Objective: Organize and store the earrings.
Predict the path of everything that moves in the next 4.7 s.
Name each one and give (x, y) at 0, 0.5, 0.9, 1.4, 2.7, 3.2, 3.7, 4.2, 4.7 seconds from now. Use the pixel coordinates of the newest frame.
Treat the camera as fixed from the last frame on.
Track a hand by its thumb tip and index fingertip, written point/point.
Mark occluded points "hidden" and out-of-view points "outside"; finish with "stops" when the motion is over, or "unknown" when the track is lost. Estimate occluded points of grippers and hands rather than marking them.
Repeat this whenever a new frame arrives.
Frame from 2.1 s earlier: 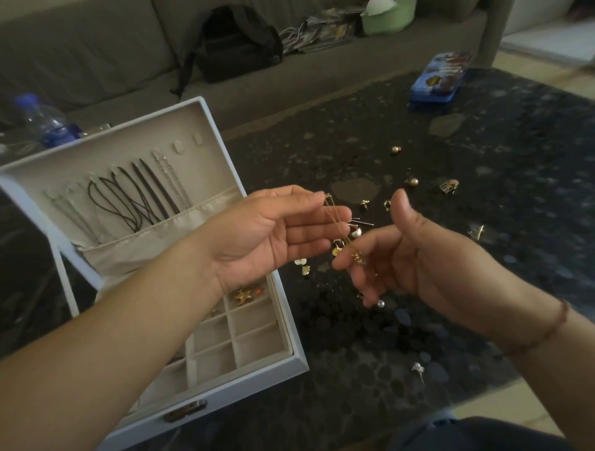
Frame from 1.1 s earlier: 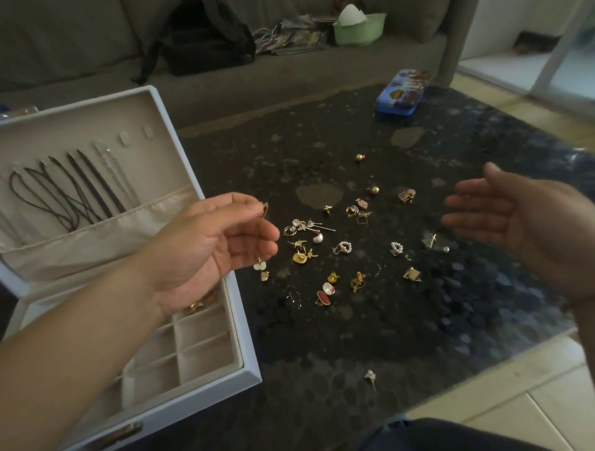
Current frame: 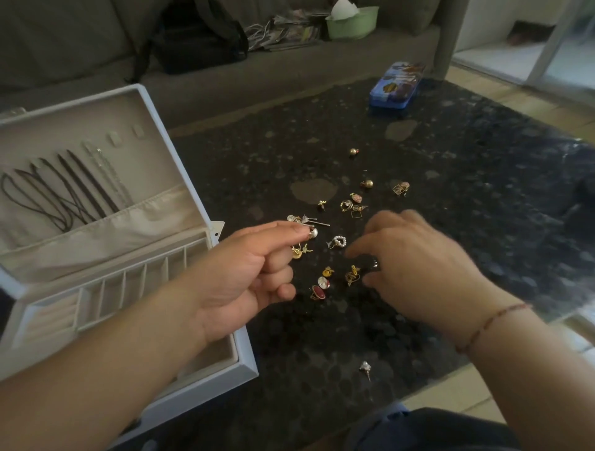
gold chain earring with crystal stud: hidden hidden hidden hidden hidden hidden (289, 305) (274, 335) (274, 335)
tangled gold chain earring: (352, 275) (352, 275) (355, 278) (343, 243) (323, 262) (301, 258) (303, 249) (304, 255) (299, 259)
silver moon and pearl chain earring: (375, 265) (362, 251) hidden hidden hidden hidden hidden hidden hidden
left hand: (313, 233)/(304, 246) (310, 234)/(303, 242) (312, 235)/(311, 239) (324, 234)/(339, 238) (325, 268)/(317, 231) (303, 262)/(307, 231) (302, 264)/(304, 226) (311, 267)/(310, 231) (305, 249)/(326, 227)
right hand: (360, 267)/(335, 244) (378, 268)/(359, 263) (349, 279)/(348, 274) (362, 259)/(347, 238) (324, 280)/(320, 241) (324, 275)/(307, 246) (328, 251)/(315, 253) (330, 257)/(324, 270) (319, 259)/(324, 284)

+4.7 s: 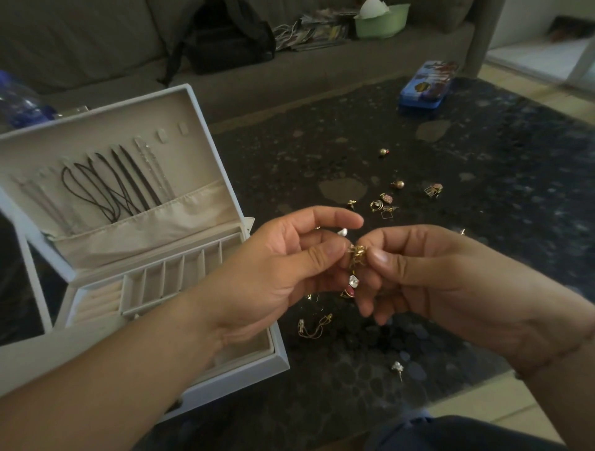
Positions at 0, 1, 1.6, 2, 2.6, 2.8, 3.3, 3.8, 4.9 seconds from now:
tangled gold chain earring: (358, 253) (344, 234) (345, 236) (345, 243) (340, 254) (337, 249) (338, 254) (329, 279) (329, 267)
left hand: (348, 246)/(368, 225) (335, 248)/(340, 237) (340, 242)/(345, 232) (339, 250)/(345, 239) (334, 262)/(340, 256) (332, 256)/(333, 249) (339, 270)/(336, 262) (323, 276)/(331, 271) (321, 269)/(328, 271)
right hand: (364, 255)/(365, 281) (352, 238)/(356, 242) (349, 244)/(343, 243) (353, 238)/(347, 241) (352, 251)/(349, 260) (352, 241)/(337, 236) (344, 265)/(336, 263) (334, 284)/(331, 288) (327, 263)/(329, 261)

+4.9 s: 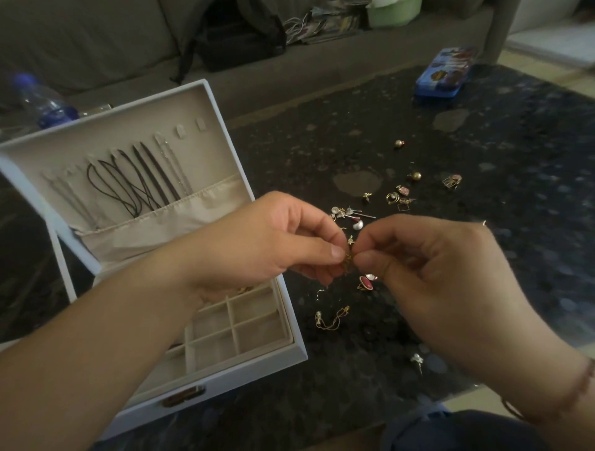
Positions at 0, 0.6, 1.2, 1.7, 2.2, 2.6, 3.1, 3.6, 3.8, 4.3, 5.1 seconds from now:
tangled gold chain earring: (349, 259) (347, 264) (359, 233) (358, 242) (353, 250) (350, 246) (344, 230) (348, 235) (351, 235) (332, 232) hidden
small round gold stud earring: hidden hidden hidden hidden hidden hidden hidden hidden (356, 236) (390, 245) (437, 258)
left hand: (340, 260)/(347, 262) (346, 265)/(351, 271) (346, 235)/(352, 228) (338, 235)/(336, 239) (339, 242)/(335, 246) (332, 243)/(330, 249) (348, 231)/(343, 226) (334, 234)/(351, 233) (335, 236)/(349, 238) (320, 232)/(345, 217) (365, 247)/(352, 247)
right hand: (347, 255)/(349, 252) (366, 248)/(359, 253) (359, 244)/(351, 242) (356, 245)/(355, 248) (361, 250)/(357, 257) (361, 249)/(352, 262) (372, 225)/(349, 217) (362, 245)/(344, 256) (364, 248)/(355, 267) (370, 243)/(366, 263) (471, 181)/(466, 183)

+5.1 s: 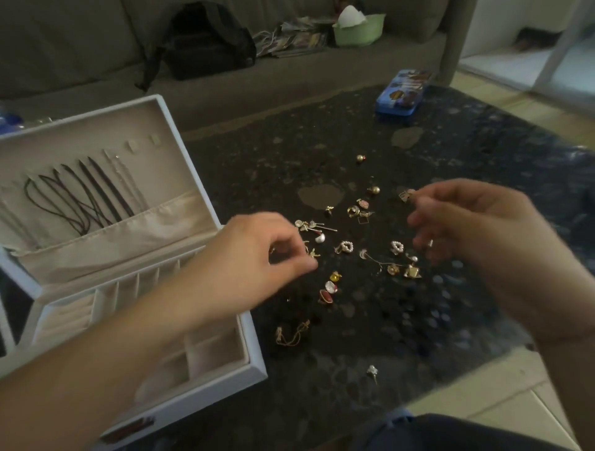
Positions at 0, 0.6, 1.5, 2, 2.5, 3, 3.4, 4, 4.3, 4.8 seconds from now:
angular gold and silver earring: (412, 272) (412, 272) (435, 277) (440, 279) stops
gold geometric wire earring: (406, 195) (406, 195) (406, 195) (406, 195) (408, 194) (396, 199) (398, 201) (309, 221) (280, 235) (235, 257)
gold geometric wire earring: (364, 218) (364, 218) (364, 218) (364, 218) (364, 218) (364, 218) (345, 221) (301, 227) (205, 276) hidden
left hand: (320, 263)/(309, 263) (343, 269)/(340, 257) (303, 340)/(296, 347) (355, 365)/(347, 363) (368, 248)/(367, 236) (357, 214)/(362, 200) (377, 208)/(371, 203) (298, 219)/(304, 220) (202, 259)/(203, 265) (167, 284)/(178, 269)
right hand: (416, 199)/(411, 202) (436, 196)/(430, 203) (431, 281)/(430, 278) (443, 260)/(442, 264) (407, 206)/(401, 188) (400, 188)/(394, 190) (403, 192)/(396, 201) (324, 219)/(317, 235) (204, 249)/(193, 280) (182, 252)/(182, 256)

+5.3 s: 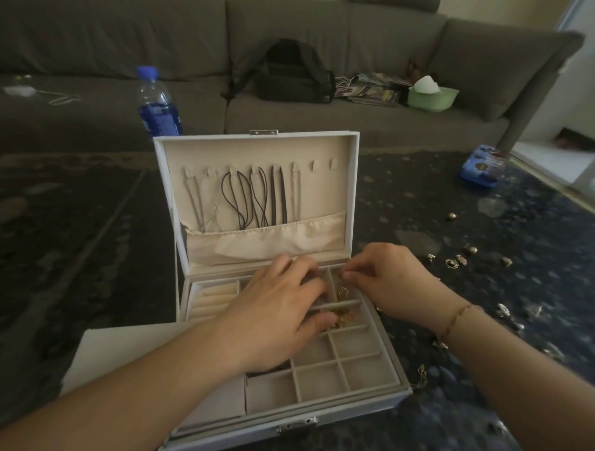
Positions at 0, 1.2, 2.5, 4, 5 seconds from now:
left hand: (339, 313)/(329, 292) (373, 257)/(382, 258) (461, 260)/(454, 245) (315, 302)/(311, 293) (321, 286)/(338, 286)
right hand: (342, 269)/(335, 275) (396, 264)/(382, 251) (563, 265)/(512, 270) (322, 262)/(315, 251) (408, 281)/(394, 272)

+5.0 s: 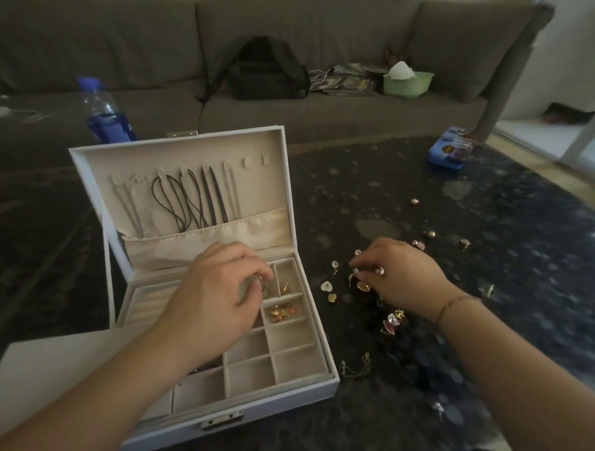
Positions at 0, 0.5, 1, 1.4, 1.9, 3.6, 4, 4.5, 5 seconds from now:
gold chain earring with crystal stud: (355, 367) (355, 367) hidden hidden hidden (454, 430) (418, 386) (385, 346) (424, 361)
tangled gold chain earring: (387, 300) (387, 300) (387, 300) (387, 300) (387, 300) (439, 283) (441, 301) (437, 315) (421, 306)
left hand: (258, 282)/(273, 281) (364, 327)/(368, 324) (355, 368)/(363, 355) (374, 380)/(371, 352) (396, 332)/(388, 309) (447, 411)/(444, 414) (411, 348)/(444, 346) (346, 308)/(369, 318) (440, 353)/(482, 324)
right hand: (358, 270)/(346, 263) (362, 278)/(357, 280) (446, 243)/(440, 240) (402, 325)/(391, 308) (462, 286)/(459, 282) (458, 268)/(448, 256) (449, 274)/(437, 262) (456, 286)/(438, 277) (444, 289)/(431, 278)

